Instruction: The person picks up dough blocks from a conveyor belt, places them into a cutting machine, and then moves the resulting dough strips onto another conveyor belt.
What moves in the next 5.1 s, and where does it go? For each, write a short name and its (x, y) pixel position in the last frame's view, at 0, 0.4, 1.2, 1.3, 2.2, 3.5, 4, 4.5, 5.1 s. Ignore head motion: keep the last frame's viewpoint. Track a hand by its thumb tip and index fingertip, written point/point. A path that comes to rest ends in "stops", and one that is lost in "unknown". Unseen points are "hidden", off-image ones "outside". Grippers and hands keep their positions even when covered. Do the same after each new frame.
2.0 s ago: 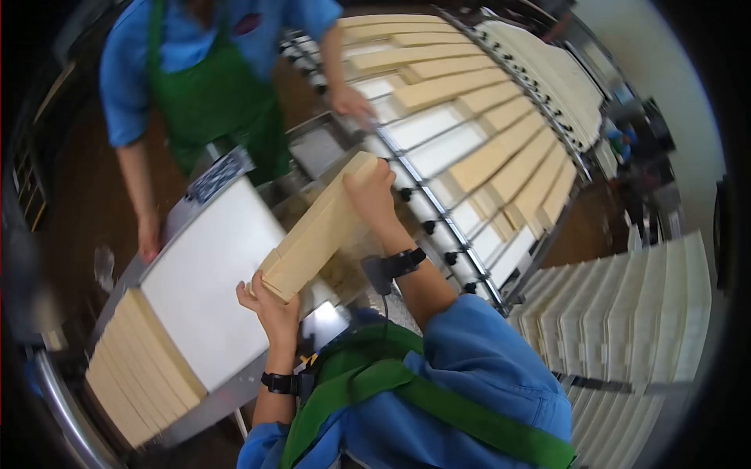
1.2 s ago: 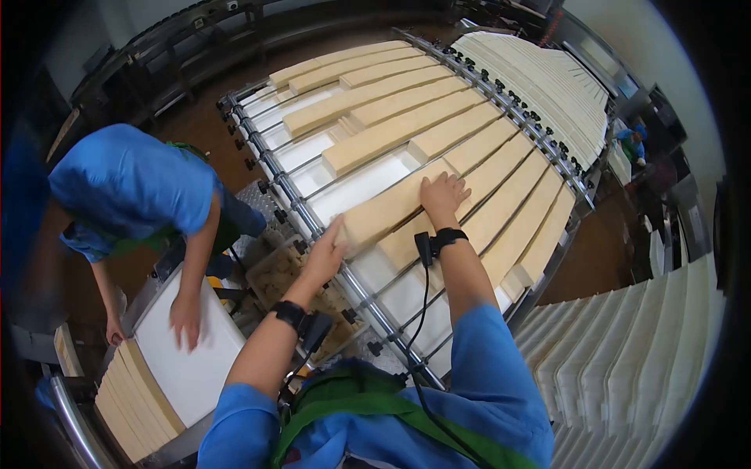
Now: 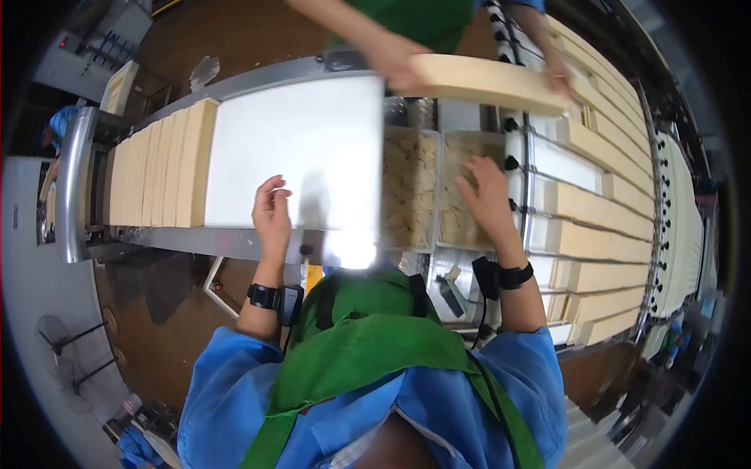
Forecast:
long pale dough block: (197, 162) (197, 162) (194, 162) (200, 159) (503, 158) (608, 188) stops
left hand: (280, 192)/(280, 177) (204, 209)/(176, 212) (212, 204)/(183, 198) (214, 205)/(185, 197) (434, 184)/(437, 138) unknown
right hand: (461, 180)/(468, 163) (305, 137)/(312, 131) (195, 129)/(207, 105) (203, 127)/(217, 100) (547, 146)/(577, 161) unknown

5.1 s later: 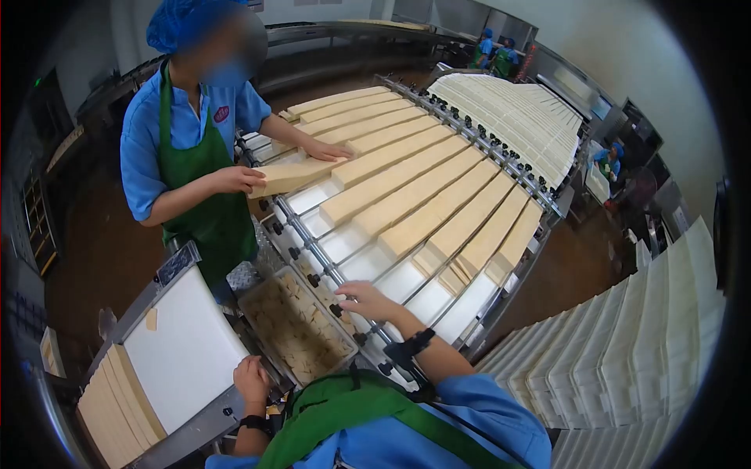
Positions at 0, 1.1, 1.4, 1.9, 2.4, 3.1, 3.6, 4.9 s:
left hand: (259, 369)/(259, 359) (261, 371)/(262, 367) (261, 371)/(262, 367) (263, 371)/(263, 366) (262, 371)/(262, 367) (262, 371)/(260, 368) (237, 387)/(233, 379) (173, 416)/(155, 423)
right hand: (340, 307)/(334, 293) (335, 312)/(335, 294) (333, 313)/(333, 296) (334, 313)/(333, 295) (334, 314)/(333, 296) (334, 315)/(334, 296) (322, 301)/(323, 294) (134, 362)/(128, 340)

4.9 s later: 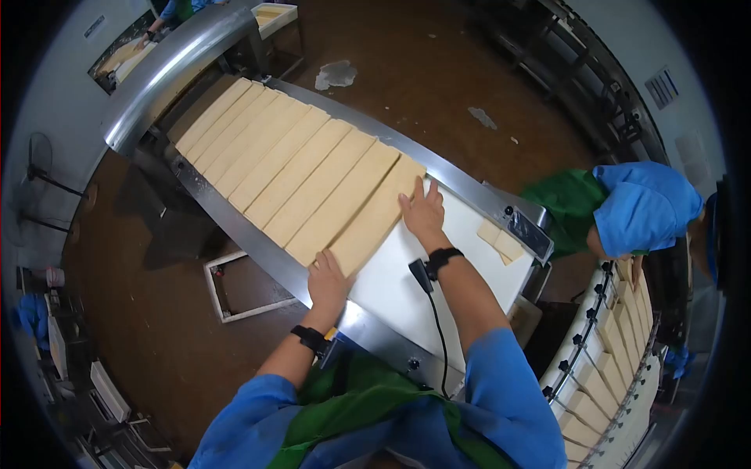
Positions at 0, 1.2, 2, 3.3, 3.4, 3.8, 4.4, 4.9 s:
long pale dough block: (375, 217) (535, 392) outside outside stops
small dough end piece: hidden hidden hidden (531, 404) (519, 393) hidden hidden hidden
left hand: (354, 277)/(326, 252) (496, 388)/(525, 366) outside (525, 405)/(546, 391) (516, 391)/(535, 374) (472, 372)/(475, 363) (448, 357)/(452, 353) (333, 283)/(319, 270)
right hand: (401, 198)/(422, 180) (560, 400)/(566, 411) outside (540, 457)/(549, 455) (546, 449)/(556, 445) (530, 415)/(546, 406) (528, 408)/(537, 404) (477, 383)/(475, 381)

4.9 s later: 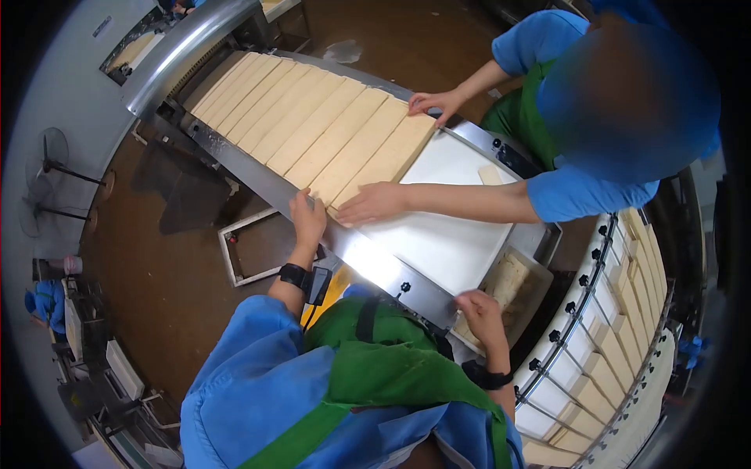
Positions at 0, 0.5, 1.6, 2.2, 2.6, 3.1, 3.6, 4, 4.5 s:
long pale dough block: (373, 158) (369, 147) (456, 204) (555, 401) (540, 434) (550, 440) (537, 426) (560, 438) (560, 438)
small dough end piece: hidden hidden hidden hidden hidden (523, 421) (538, 410) (517, 306) hidden
left hand: (318, 201)/(306, 190) (345, 197)/(325, 179) (409, 236)/(398, 202) (513, 382)/(553, 373) (505, 425)/(526, 423) (512, 424)/(529, 426) (530, 403)/(551, 408) (504, 324)/(518, 317) (475, 328)/(474, 323)
right hand: (461, 301)/(461, 300) (385, 181)/(389, 168) (488, 185)/(518, 197) (564, 411)/(556, 423) (557, 428)/(549, 432) (558, 435)/(555, 437) (563, 428)/(559, 441) (560, 348)/(575, 341) (552, 326)/(552, 327)

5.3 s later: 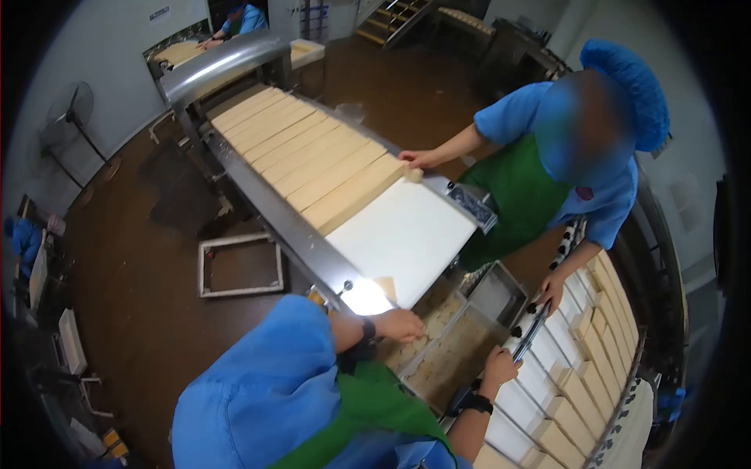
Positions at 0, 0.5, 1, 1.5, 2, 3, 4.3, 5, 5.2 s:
long pale dough block: (344, 186) (344, 186) (343, 174) (350, 178) (366, 186) (496, 425) (533, 455) stops
left hand: (413, 339)/(415, 338) (331, 248)/(338, 243) (313, 211)/(295, 194) (323, 216)/(307, 190) (329, 221)/(325, 188) (462, 411)/(494, 403) (495, 374)/(520, 368) (427, 288)/(438, 284) (351, 234)/(350, 219)
right hand: (497, 347)/(501, 353) (495, 347)/(499, 353) (452, 285)/(453, 291) (367, 174)/(386, 166) (390, 170)/(419, 168) (527, 441)/(518, 451) (526, 425)/(539, 431) (481, 354)/(505, 352) (471, 326)/(495, 320)

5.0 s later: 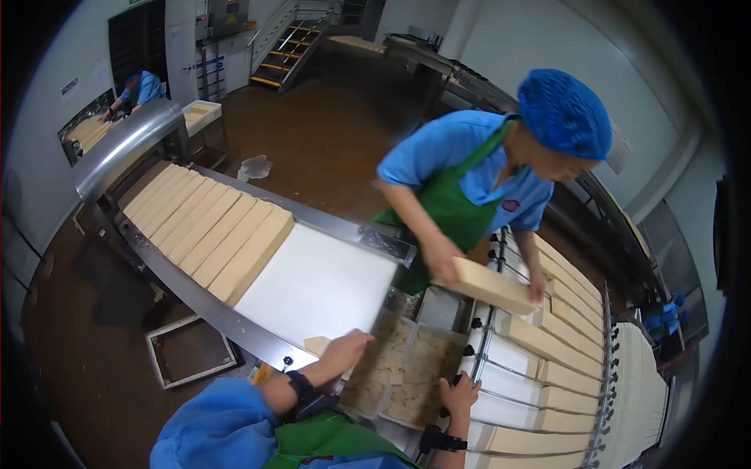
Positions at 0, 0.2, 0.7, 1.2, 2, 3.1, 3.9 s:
long pale dough block: (255, 256) (255, 256) (257, 248) (254, 253) (452, 371) (528, 417) (527, 416)
left hand: (363, 346)/(372, 338) (276, 313)/(271, 298) (246, 294)/(224, 272) (247, 299)/(227, 274) (386, 368)/(405, 336) (411, 374)/(421, 354) (344, 378)/(349, 375)
right hand: (440, 383)/(464, 372) (420, 363)/(442, 349) (304, 276)/(323, 258) (272, 226)/(289, 217) (493, 375)/(508, 391) (503, 396)/(522, 397) (443, 387)/(463, 380)

